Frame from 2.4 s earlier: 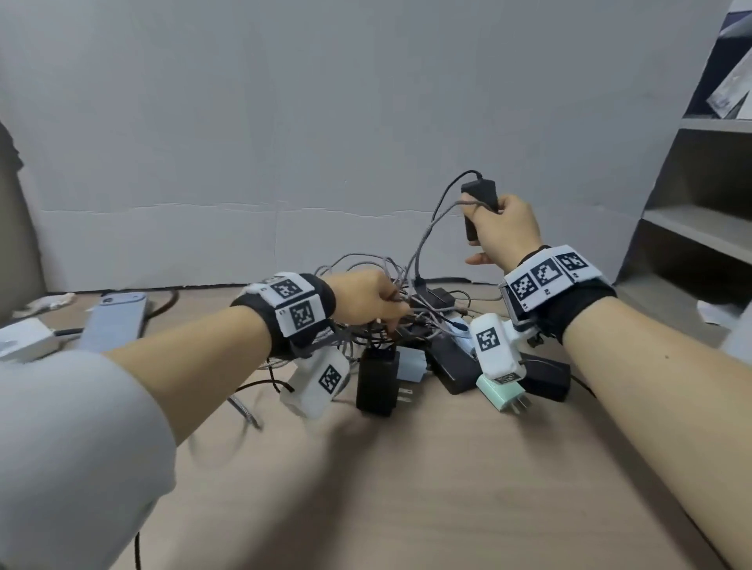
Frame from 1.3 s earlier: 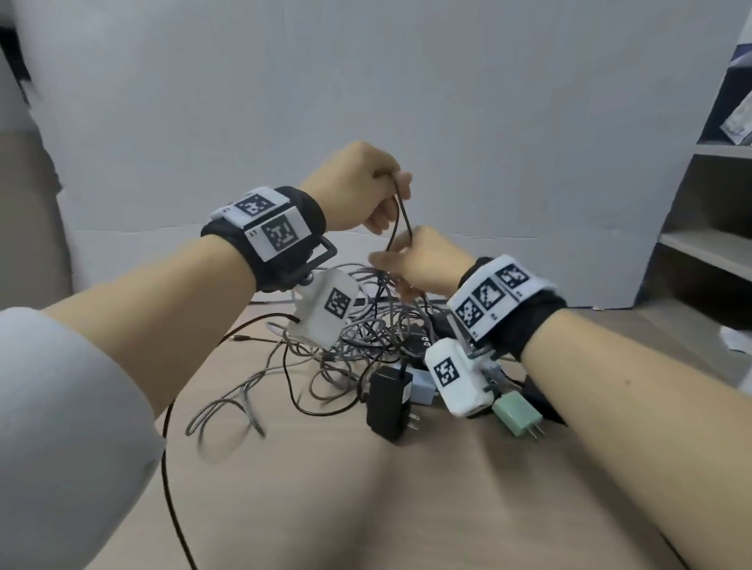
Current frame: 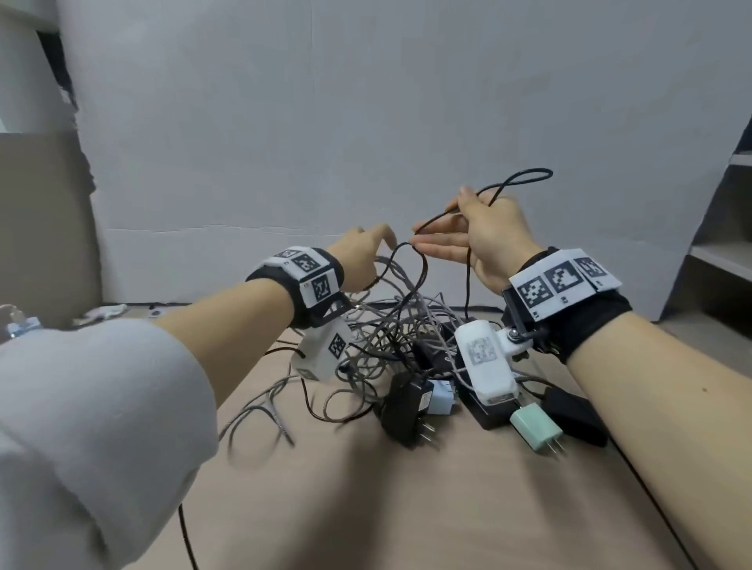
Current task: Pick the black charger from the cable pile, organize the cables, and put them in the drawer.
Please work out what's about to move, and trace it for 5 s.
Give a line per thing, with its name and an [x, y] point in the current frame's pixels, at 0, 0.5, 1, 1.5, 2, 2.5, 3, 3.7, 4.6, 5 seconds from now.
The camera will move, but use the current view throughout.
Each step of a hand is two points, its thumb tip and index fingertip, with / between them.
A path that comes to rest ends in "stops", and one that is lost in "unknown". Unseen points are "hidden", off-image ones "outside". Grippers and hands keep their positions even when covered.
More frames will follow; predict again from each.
black charger with thin black cable: [468, 212] [471, 235] [460, 238] [473, 227] [489, 230] [498, 212] [510, 214] [451, 197] [454, 228] [447, 247]
left hand: [363, 264]/[390, 246] [391, 253]/[394, 263] [406, 222]/[408, 226] [420, 216]/[424, 218] [450, 245]/[436, 263] [405, 304]/[423, 254] [428, 300]/[424, 307] [411, 159]/[415, 182] [405, 230]/[401, 235] [409, 243]/[409, 266]
right hand: [466, 187]/[448, 210] [477, 198]/[476, 217] [414, 261]/[451, 235] [435, 249]/[467, 226] [456, 247]/[481, 228] [466, 218]/[477, 207] [486, 224]/[484, 211] [443, 224]/[441, 216] [451, 221]/[461, 229] [446, 238]/[450, 242]

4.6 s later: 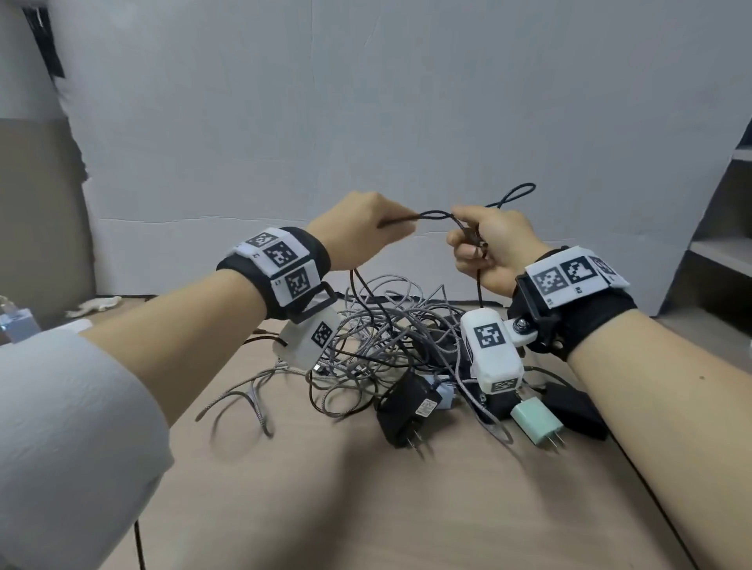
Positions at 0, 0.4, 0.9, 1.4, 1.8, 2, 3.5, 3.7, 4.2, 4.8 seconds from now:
black charger with thin black cable: [458, 221] [451, 240] [450, 225] [453, 216] [425, 182] [403, 180] [502, 290] [468, 286] [456, 223] [378, 259]
left hand: [409, 222]/[404, 227] [412, 236]/[413, 259] [390, 247]/[393, 266] [380, 290]/[369, 303] [359, 111]/[361, 153] [399, 52]/[399, 106] [484, 261]/[472, 279] [459, 259]/[448, 272] [444, 184]/[446, 195] [393, 217]/[396, 244]
right hand: [455, 214]/[465, 221] [450, 231]/[453, 235] [438, 214]/[447, 223] [471, 201]/[471, 205] [401, 207]/[399, 210] [378, 205]/[382, 210] [530, 225]/[529, 222] [517, 257]/[520, 257] [514, 212]/[516, 227] [503, 256]/[525, 267]

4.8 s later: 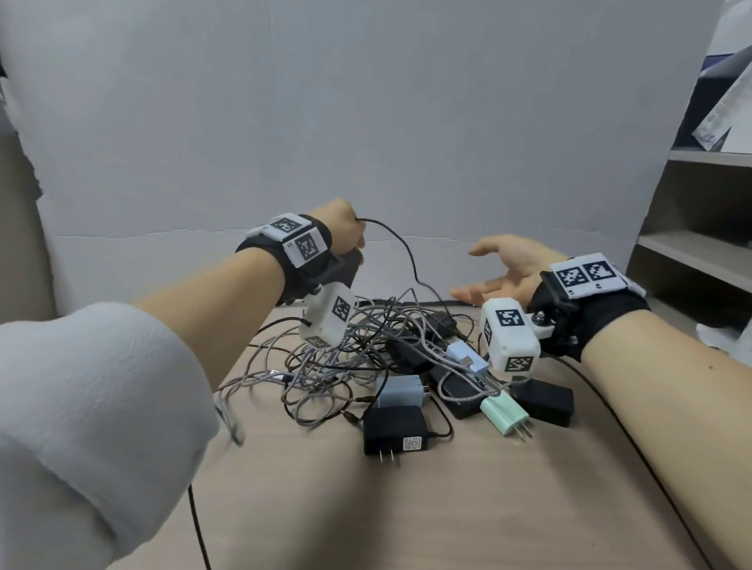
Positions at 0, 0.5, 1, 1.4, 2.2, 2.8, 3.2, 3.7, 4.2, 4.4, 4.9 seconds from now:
black charger with thin black cable: [347, 266] [361, 280] [363, 238] [325, 251] [358, 275] [362, 275] [368, 287] [371, 272] [358, 255] [351, 267] [370, 300]
left hand: [360, 224]/[363, 250] [412, 260]/[396, 261] [356, 247]/[352, 236] [322, 250]/[318, 250] [373, 281]/[368, 262] [357, 278]/[354, 265] [360, 280]/[363, 275] [359, 263]/[368, 261] [347, 252]/[341, 246] [356, 268]/[351, 256] [357, 287]/[367, 291]
right hand: [465, 257]/[487, 266] [399, 231]/[405, 243] [406, 199]/[407, 207] [415, 261]/[409, 267] [370, 269]/[367, 276] [392, 249]/[389, 261] [403, 245]/[396, 247] [399, 276]/[380, 277] [362, 305]/[348, 299] [370, 281]/[349, 279] [379, 269]/[372, 269]

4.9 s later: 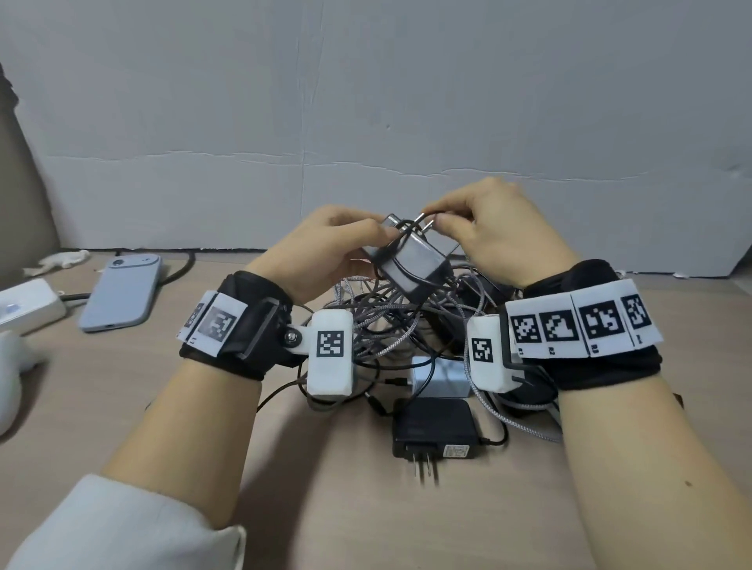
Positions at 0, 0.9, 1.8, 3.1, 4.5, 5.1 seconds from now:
black charger with thin black cable: [410, 259] [383, 202] [404, 231] [395, 248] [376, 197] [392, 221]
left hand: [395, 240]/[407, 245] [374, 198]/[361, 184] [377, 213]/[398, 214] [382, 231]/[392, 202] [365, 193]/[352, 166] [375, 195]/[372, 183]
right hand: [426, 215]/[415, 215] [402, 255]/[370, 236] [445, 217]/[429, 212] [420, 205]/[410, 197] [377, 248]/[378, 258] [401, 190]/[408, 195]

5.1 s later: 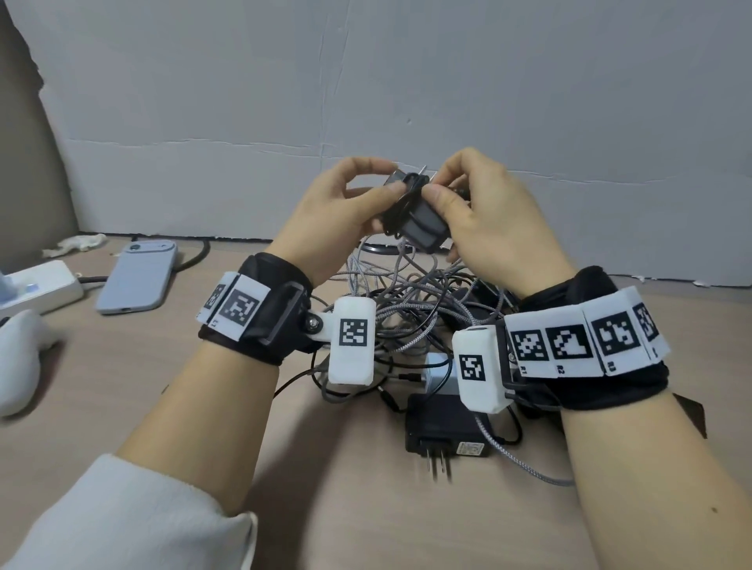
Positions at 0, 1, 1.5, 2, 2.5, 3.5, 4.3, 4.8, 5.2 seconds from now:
black charger with thin black cable: [415, 214] [427, 233] [417, 227] [416, 225] [410, 236] [423, 235] [419, 213] [414, 222] [405, 219]
left hand: [400, 187]/[396, 175] [408, 210]/[402, 223] [403, 220]/[400, 220] [411, 215]/[397, 230] [408, 232]/[396, 233] [418, 233]/[406, 233] [410, 199]/[390, 213] [413, 199]/[398, 209] [403, 198]/[389, 208]
right hand: [427, 183]/[433, 188] [447, 192]/[448, 202] [411, 217]/[435, 208] [440, 216]/[444, 214] [422, 185]/[425, 200] [424, 195]/[428, 201] [443, 208]/[433, 177] [396, 227]/[436, 231] [427, 227]/[439, 244]

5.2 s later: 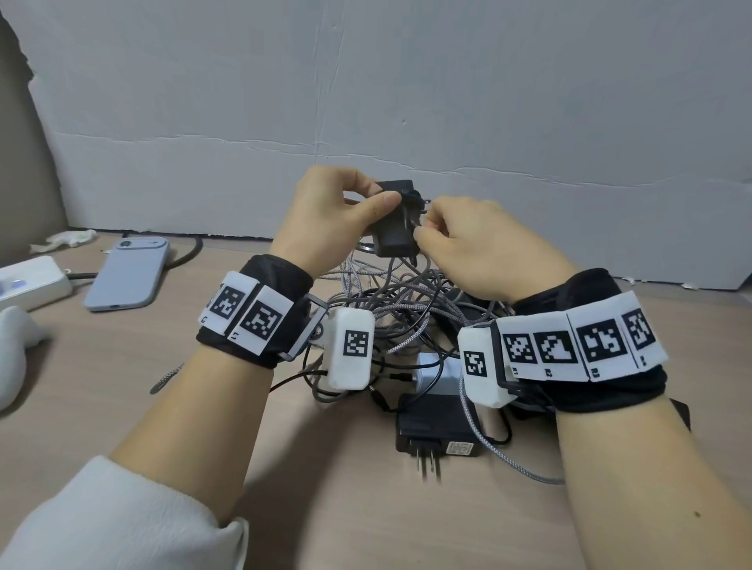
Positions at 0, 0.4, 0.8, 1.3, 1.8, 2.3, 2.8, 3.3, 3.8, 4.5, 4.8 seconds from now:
black charger with thin black cable: [397, 219] [406, 217] [411, 208] [411, 227] [391, 237] [408, 239] [424, 218] [474, 239] outside hidden hidden
left hand: [396, 198]/[381, 208] [399, 191]/[386, 202] [406, 206]/[391, 174] [398, 185]/[401, 194] [374, 220]/[390, 200] [392, 228]/[411, 200] [387, 215]/[411, 185] [468, 207]/[454, 224] outside unknown
right hand: [419, 227]/[430, 244] [417, 207]/[437, 228] [436, 169]/[437, 192] [439, 173]/[436, 178] [421, 192]/[425, 205] [426, 200]/[445, 211] [430, 181]/[438, 186] [472, 215]/[488, 230] outside unknown

